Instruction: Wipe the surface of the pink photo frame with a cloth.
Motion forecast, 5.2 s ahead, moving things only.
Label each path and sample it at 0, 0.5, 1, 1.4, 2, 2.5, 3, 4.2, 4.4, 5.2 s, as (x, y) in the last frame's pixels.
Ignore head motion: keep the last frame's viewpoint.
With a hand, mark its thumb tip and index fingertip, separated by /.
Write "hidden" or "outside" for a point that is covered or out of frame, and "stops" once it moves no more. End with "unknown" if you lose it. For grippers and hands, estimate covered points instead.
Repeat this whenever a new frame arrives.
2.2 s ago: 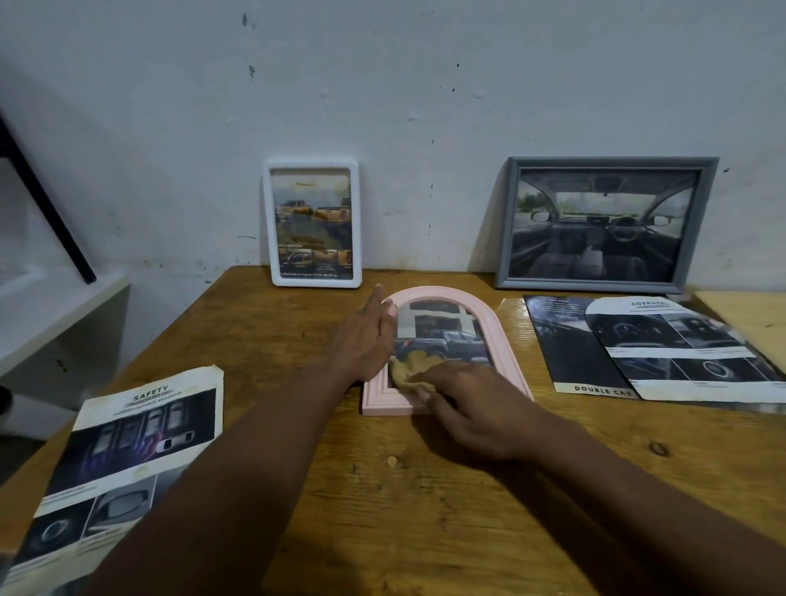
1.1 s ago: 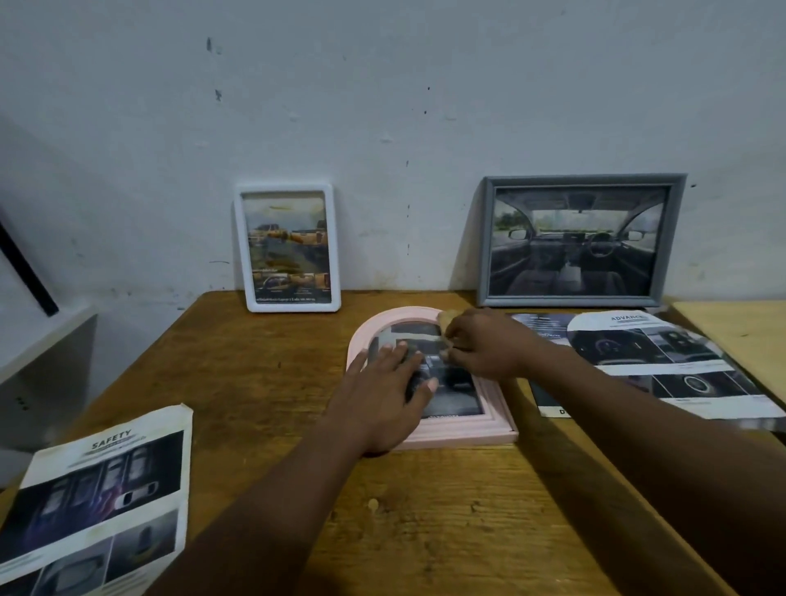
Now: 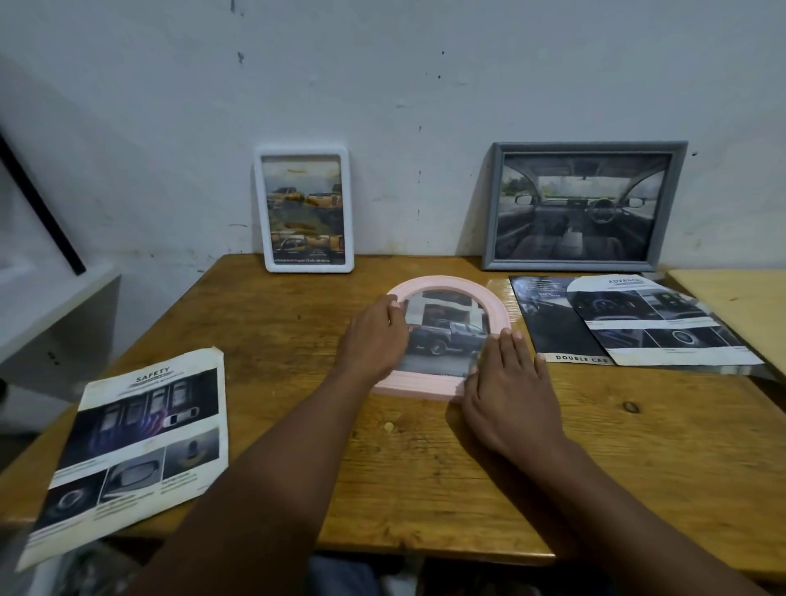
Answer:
tan cloth: hidden hidden (423, 386) (409, 389) (394, 322) (421, 292) (415, 280) (573, 376) (566, 378) (568, 397)
left hand: (395, 300)/(400, 299) (385, 298)/(401, 307) (423, 334)/(411, 311) (413, 391)/(415, 367) (393, 308)/(391, 300) (418, 275)/(408, 252) (397, 306)/(393, 274) (417, 328)/(405, 290) (408, 332)/(387, 304) (400, 342)/(383, 330)
right hand: (474, 366)/(493, 332) (413, 386)/(409, 371) (474, 308)/(474, 296) (456, 331)/(473, 309) (447, 335)/(466, 310) (449, 330)/(468, 308) (415, 291)/(409, 282) (578, 405)/(550, 391) (571, 404)/(553, 383) (488, 340)/(503, 327)

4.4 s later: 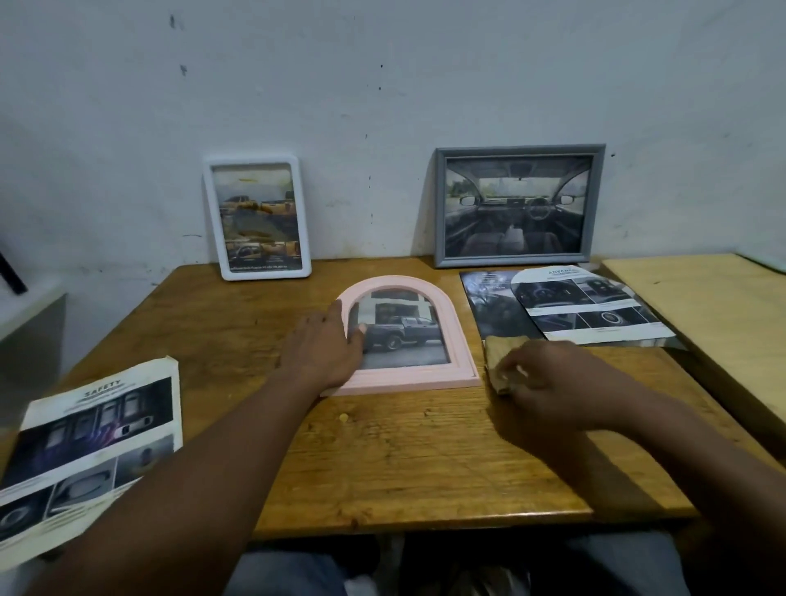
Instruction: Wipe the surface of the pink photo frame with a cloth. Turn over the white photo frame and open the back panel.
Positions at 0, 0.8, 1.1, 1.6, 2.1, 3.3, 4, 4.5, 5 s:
pink arched photo frame: (398, 332) (397, 331) (394, 323) (378, 235) (375, 217) (371, 208) stops
white photo frame: (258, 217) (258, 217) (258, 217) (258, 217) (258, 217) (258, 217) (249, 223) (320, 257) (442, 302)
Double Cab truck picture: (258, 219) (258, 219) (258, 219) (258, 219) (258, 219) (258, 219) (250, 225) (322, 258) hidden
left hand: (363, 329)/(343, 305) (355, 340)/(339, 330) (347, 324)/(328, 310) (340, 254)/(301, 180) (347, 236)/(320, 174) (250, 236)/(224, 190) (235, 230)/(197, 199) (262, 253)/(267, 246) (367, 233)/(376, 244)
right hand: (507, 382)/(493, 365) (437, 331)/(451, 319) (439, 325)/(454, 314) (425, 256)/(440, 172) (413, 234)/(425, 169) (296, 226)/(293, 195) (277, 232)/(284, 197) (365, 228)/(358, 202) (411, 235)/(418, 213)

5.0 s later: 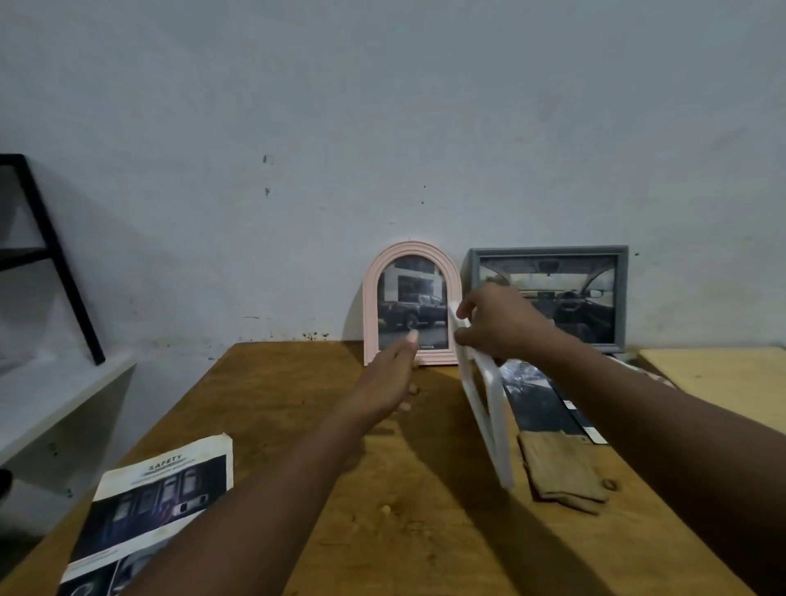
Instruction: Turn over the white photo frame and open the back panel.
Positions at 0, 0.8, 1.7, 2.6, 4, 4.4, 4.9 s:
white photo frame: (481, 396) (436, 436) (443, 444) (421, 444) (405, 433) stops
brown back panel with stand: hidden (436, 435) (443, 442) (423, 429) (514, 398) (520, 397) (512, 397)
left hand: (412, 329)/(418, 337) (398, 392)/(387, 390) (421, 400)/(396, 370) (388, 402)/(365, 362) (409, 409)/(398, 378) (394, 411)/(384, 382) (374, 407)/(365, 375)
right hand: (452, 332)/(458, 312) (448, 410)/(459, 395) (426, 370)/(457, 362) (444, 374)/(458, 359) (466, 394)/(474, 379) (461, 396)/(483, 383) (425, 414)/(438, 404)

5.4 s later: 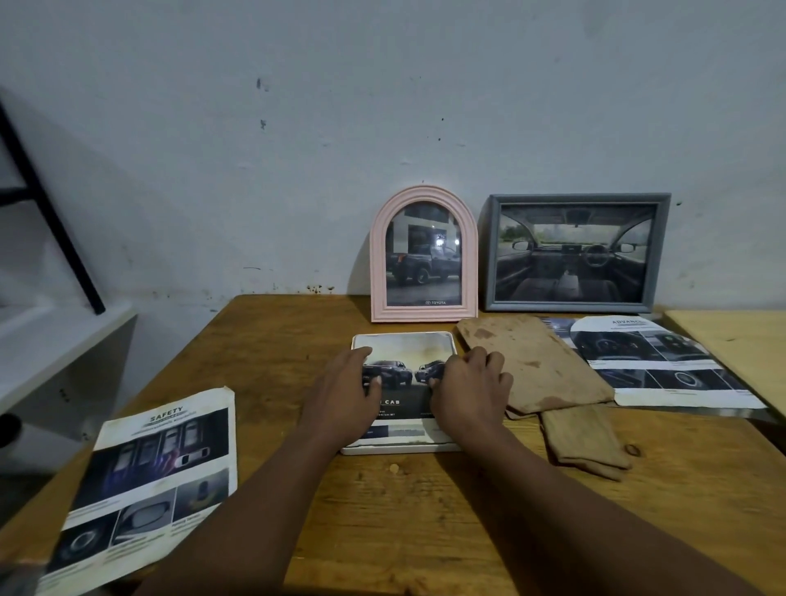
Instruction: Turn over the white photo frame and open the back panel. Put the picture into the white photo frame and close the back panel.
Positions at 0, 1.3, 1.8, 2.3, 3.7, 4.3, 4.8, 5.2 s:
Double Cab truck picture: (404, 388) (674, 354) (670, 364) (652, 364) stops
Safety brochure picture: (150, 482) (150, 482) (150, 482) (150, 482) (338, 392) (395, 389) (407, 385) (414, 402)
left hand: (378, 376)/(369, 344) (642, 379)/(624, 376) (613, 359)/(605, 345) (307, 368)/(305, 342) (325, 371)/(311, 340) (375, 382)/(369, 360) (381, 379)/(381, 360) (381, 371)/(380, 358)
right hand: (434, 382)/(447, 367) (686, 332)/(671, 327) (626, 345)/(628, 325) (340, 358)/(339, 336) (365, 316)/(361, 296) (421, 352)/(415, 348) (442, 354)/(451, 333) (474, 371)/(493, 343)

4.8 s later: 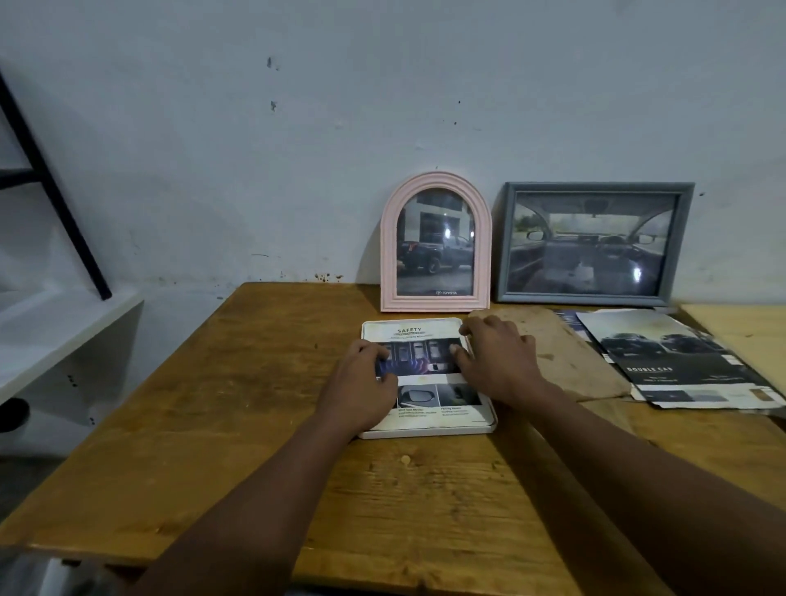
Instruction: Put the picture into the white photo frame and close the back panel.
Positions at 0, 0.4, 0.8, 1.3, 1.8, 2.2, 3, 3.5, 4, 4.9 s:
brown back panel with stand: (559, 353) (546, 351) (539, 310) (468, 362) (451, 349) (503, 276) (430, 375) (422, 377) stops
Safety brochure picture: (424, 375) (435, 393) (435, 393) (435, 393) (435, 393) (435, 393) hidden hidden hidden hidden
left hand: (389, 369)/(389, 350) (390, 361)/(388, 348) (393, 360)/(391, 348) (420, 359)/(414, 353) (382, 371)/(402, 332) (386, 352)/(384, 318) (382, 357)/(376, 343) (388, 363)/(375, 340) (393, 355)/(381, 329) (404, 357)/(387, 334)
right hand: (452, 345)/(461, 324) (485, 363)/(504, 335) (520, 324)/(521, 308) (475, 311)/(490, 306) (420, 372)/(450, 347) (513, 246)/(521, 253) (485, 328)/(477, 363) (453, 362)/(470, 361) (436, 347)/(443, 345) (430, 341)/(447, 345)

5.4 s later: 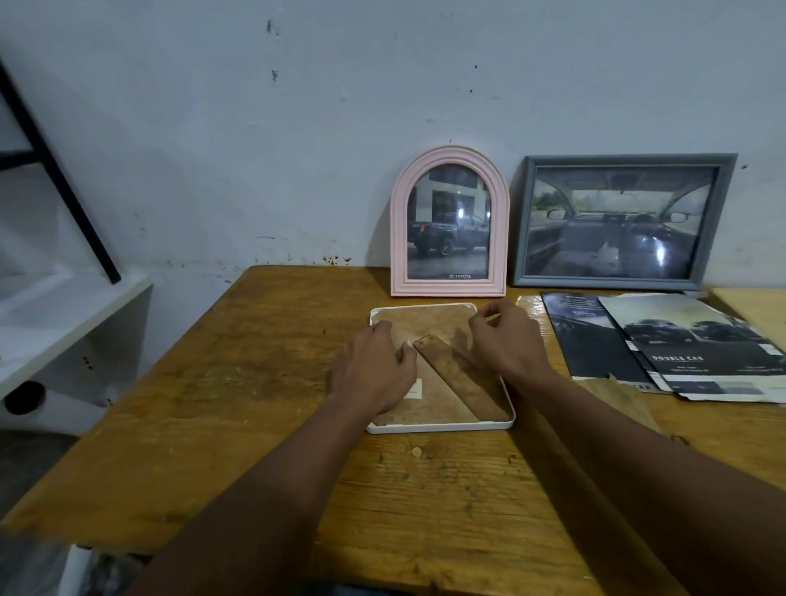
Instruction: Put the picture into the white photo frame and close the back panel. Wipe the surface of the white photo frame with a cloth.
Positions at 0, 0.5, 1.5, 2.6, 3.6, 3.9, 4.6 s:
tan cloth: (620, 402) (620, 402) (620, 402) (475, 311) (481, 331) (435, 343) (419, 378)
white photo frame: (435, 366) (508, 338) (449, 380) (469, 383) stops
left hand: (412, 336)/(391, 321) (471, 288)/(470, 269) (429, 347)/(399, 319) (418, 330)/(404, 290) (418, 327)/(396, 300) (413, 325)/(397, 302) (404, 310)/(406, 333)
right hand: (472, 314)/(473, 315) (514, 228)/(502, 221) (487, 346)/(492, 328) (479, 307)/(464, 309) (456, 352)/(477, 360) (432, 369)/(418, 354) (415, 398)/(426, 394)

